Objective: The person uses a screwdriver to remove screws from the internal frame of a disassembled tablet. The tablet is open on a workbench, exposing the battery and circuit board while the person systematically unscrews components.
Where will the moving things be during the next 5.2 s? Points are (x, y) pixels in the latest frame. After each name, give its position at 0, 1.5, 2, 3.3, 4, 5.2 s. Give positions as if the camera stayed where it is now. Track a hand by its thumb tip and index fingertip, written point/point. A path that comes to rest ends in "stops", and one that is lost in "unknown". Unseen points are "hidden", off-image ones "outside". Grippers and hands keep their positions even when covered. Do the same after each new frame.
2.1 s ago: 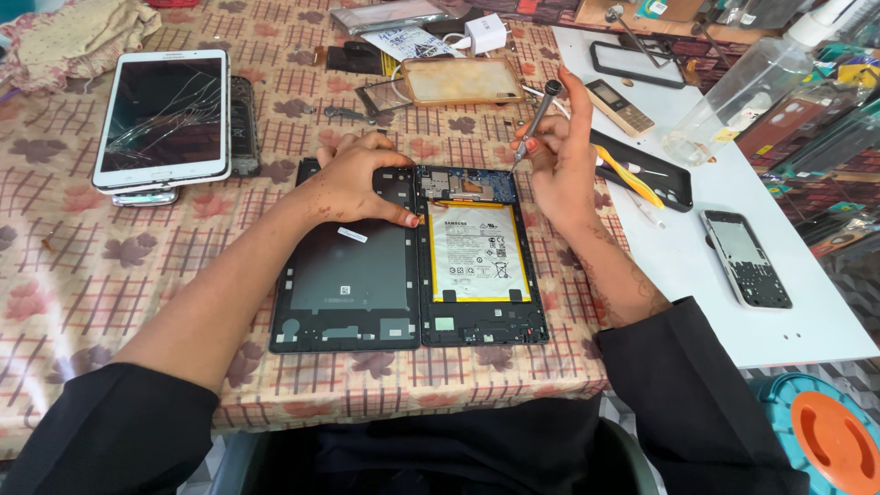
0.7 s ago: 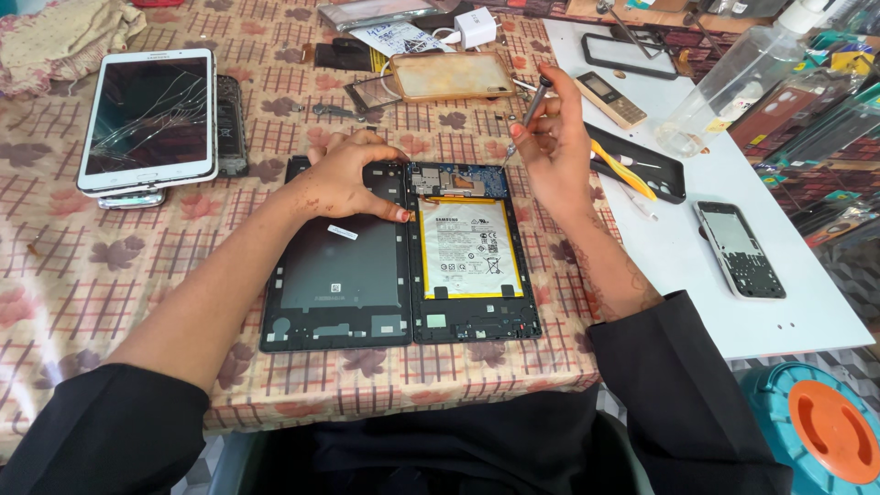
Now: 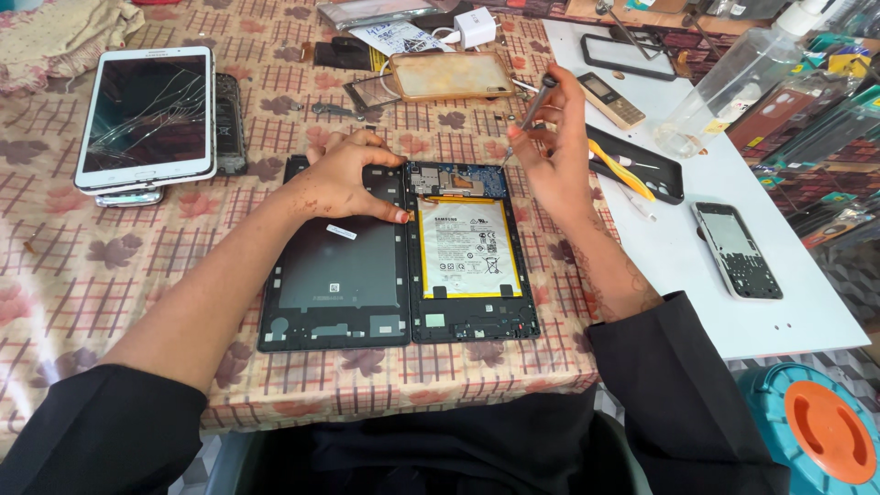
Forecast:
silver precision screwdriver: (528, 118) (523, 123) (514, 128) (497, 137) (491, 141) (490, 140)
left hand: (402, 228)/(398, 166) (401, 228)/(408, 164) (420, 203)/(414, 171) (390, 195)/(390, 182) (389, 183)/(387, 172) (388, 179)/(384, 169)
right hand: (515, 133)/(552, 72) (527, 142)/(550, 70) (511, 150)/(553, 78) (492, 159)/(520, 91) (478, 155)/(509, 95) (474, 158)/(512, 91)

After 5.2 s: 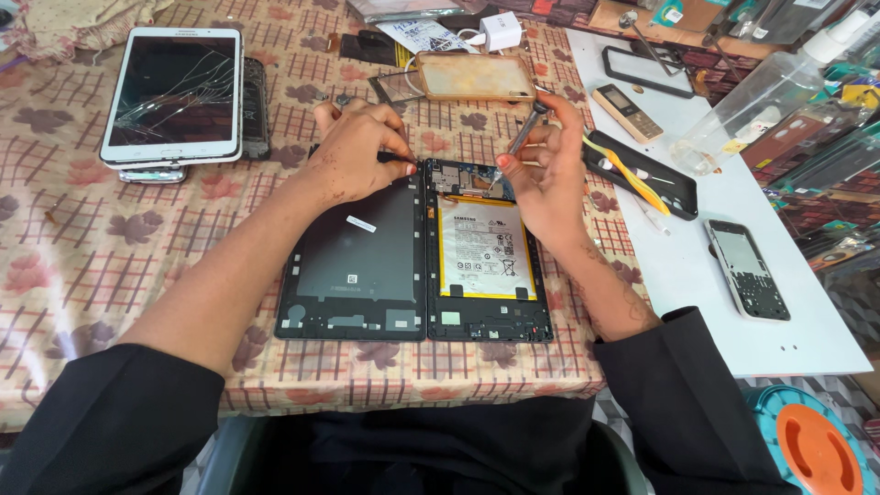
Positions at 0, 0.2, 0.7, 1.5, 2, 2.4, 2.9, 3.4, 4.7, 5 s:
left hand: (410, 174)/(407, 164) (410, 175)/(407, 165) (414, 172)/(413, 162) (464, 223)/(472, 200) (465, 219)/(475, 194) (460, 229)/(462, 201) (454, 236)/(462, 201) (459, 240)/(467, 200) stops
right hand: (500, 160)/(544, 96) (508, 160)/(553, 100) (516, 158)/(555, 96) (486, 176)/(532, 105) (500, 156)/(537, 101) (501, 159)/(537, 103) (505, 152)/(544, 95) (511, 153)/(547, 96) (515, 149)/(548, 101) (507, 153)/(544, 101)

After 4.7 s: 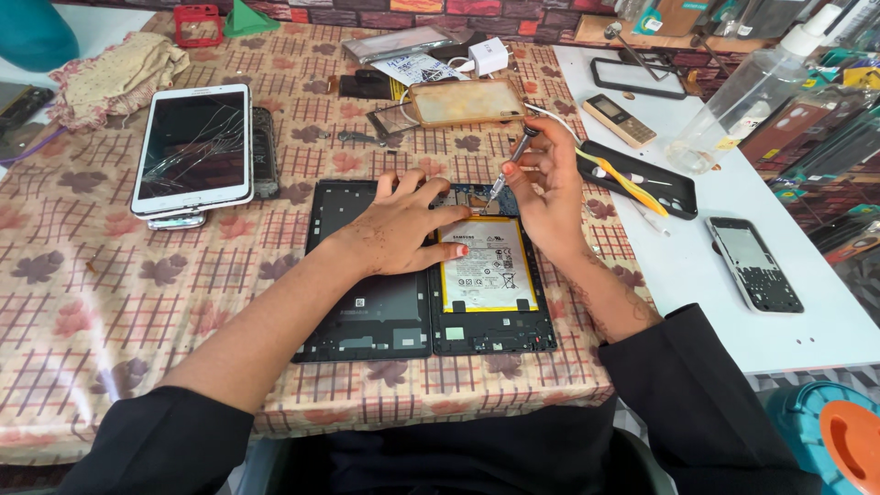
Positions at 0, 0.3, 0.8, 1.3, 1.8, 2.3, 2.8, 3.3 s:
right hand: (504, 168)/(529, 120) (497, 172)/(525, 122) (490, 180)/(510, 128) (497, 175)/(532, 114) (491, 180)/(522, 111) (491, 187)/(512, 119) (499, 179)/(522, 113) (488, 182)/(519, 120)

